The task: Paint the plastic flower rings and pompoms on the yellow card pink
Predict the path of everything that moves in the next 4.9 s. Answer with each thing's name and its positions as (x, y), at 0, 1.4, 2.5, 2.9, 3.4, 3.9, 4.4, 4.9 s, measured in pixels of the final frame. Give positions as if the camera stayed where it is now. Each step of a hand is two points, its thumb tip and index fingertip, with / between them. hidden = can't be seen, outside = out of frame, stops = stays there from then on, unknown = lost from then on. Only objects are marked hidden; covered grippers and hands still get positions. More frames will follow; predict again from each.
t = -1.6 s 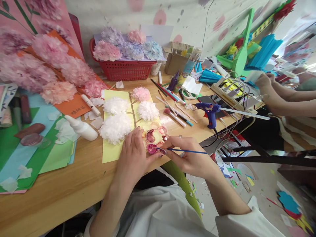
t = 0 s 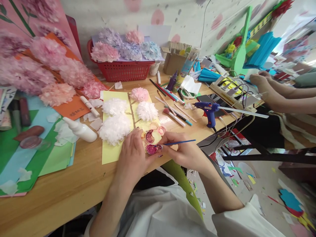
thin blue paintbrush: (177, 143) (174, 141) (175, 141) (175, 139) (173, 142) (173, 136) (172, 138) (171, 132)
right hand: (160, 148)/(158, 152) (159, 147)/(159, 150) (163, 147)/(162, 150) (162, 146)/(162, 150) (161, 147)/(162, 151) (160, 143)/(159, 147) (161, 144)/(161, 147) (156, 141)/(160, 146)

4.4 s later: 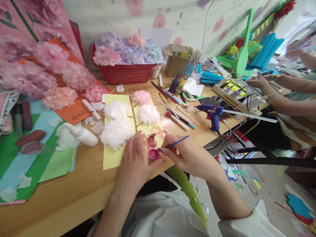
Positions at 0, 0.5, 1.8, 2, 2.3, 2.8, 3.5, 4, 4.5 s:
thin blue paintbrush: (175, 143) (174, 137) (172, 137) (180, 140) (177, 139) (178, 139) (181, 140) (179, 147) (180, 141)

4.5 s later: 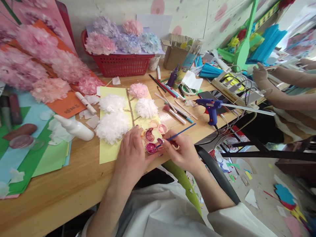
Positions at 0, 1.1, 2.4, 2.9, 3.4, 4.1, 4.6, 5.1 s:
thin blue paintbrush: (178, 134) (170, 122) (173, 129) (177, 132) (185, 147) (179, 145) (168, 133) (169, 133)
right hand: (160, 142)/(161, 146) (155, 134)/(158, 138) (163, 130)/(171, 140) (164, 133)/(172, 145) (163, 147)/(162, 149) (162, 145)/(160, 149) (156, 141)/(157, 147) (155, 141)/(155, 148)

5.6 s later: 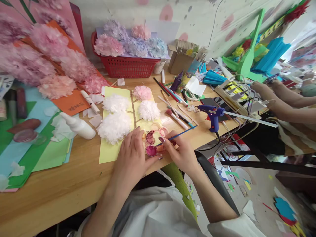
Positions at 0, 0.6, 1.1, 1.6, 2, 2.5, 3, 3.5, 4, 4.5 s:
thin blue paintbrush: (177, 136) (185, 143) (190, 144) (189, 143) (186, 142) (187, 143) (189, 143) (187, 142) (189, 143) (182, 141)
right hand: (164, 140)/(164, 144) (169, 144)/(169, 148) (172, 144)/(173, 149) (171, 143)/(172, 148) (169, 143)/(168, 146) (171, 144)/(169, 146) (174, 144)/(172, 147) (172, 145)/(168, 145) (174, 145)/(169, 145) (170, 142)/(164, 148)

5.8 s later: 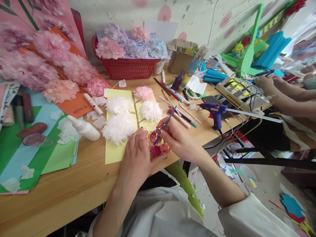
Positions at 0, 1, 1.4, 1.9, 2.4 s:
thin blue paintbrush: (165, 125) (184, 134) (186, 133) (190, 131) (188, 131)
right hand: (160, 131)/(158, 131) (177, 137)/(177, 138) (179, 135)/(178, 137) (182, 134)/(181, 135) (182, 133)/(181, 135)

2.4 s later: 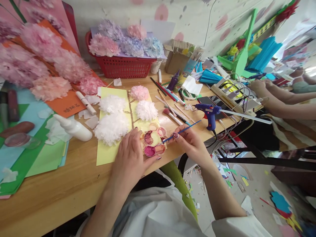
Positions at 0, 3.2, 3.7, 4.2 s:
thin blue paintbrush: (182, 131) hidden hidden (201, 128)
white tissue paper square: hidden (92, 87) (77, 64) hidden
left hand: (157, 153)/(143, 131) (99, 84)/(98, 78) (77, 57)/(79, 58) unknown

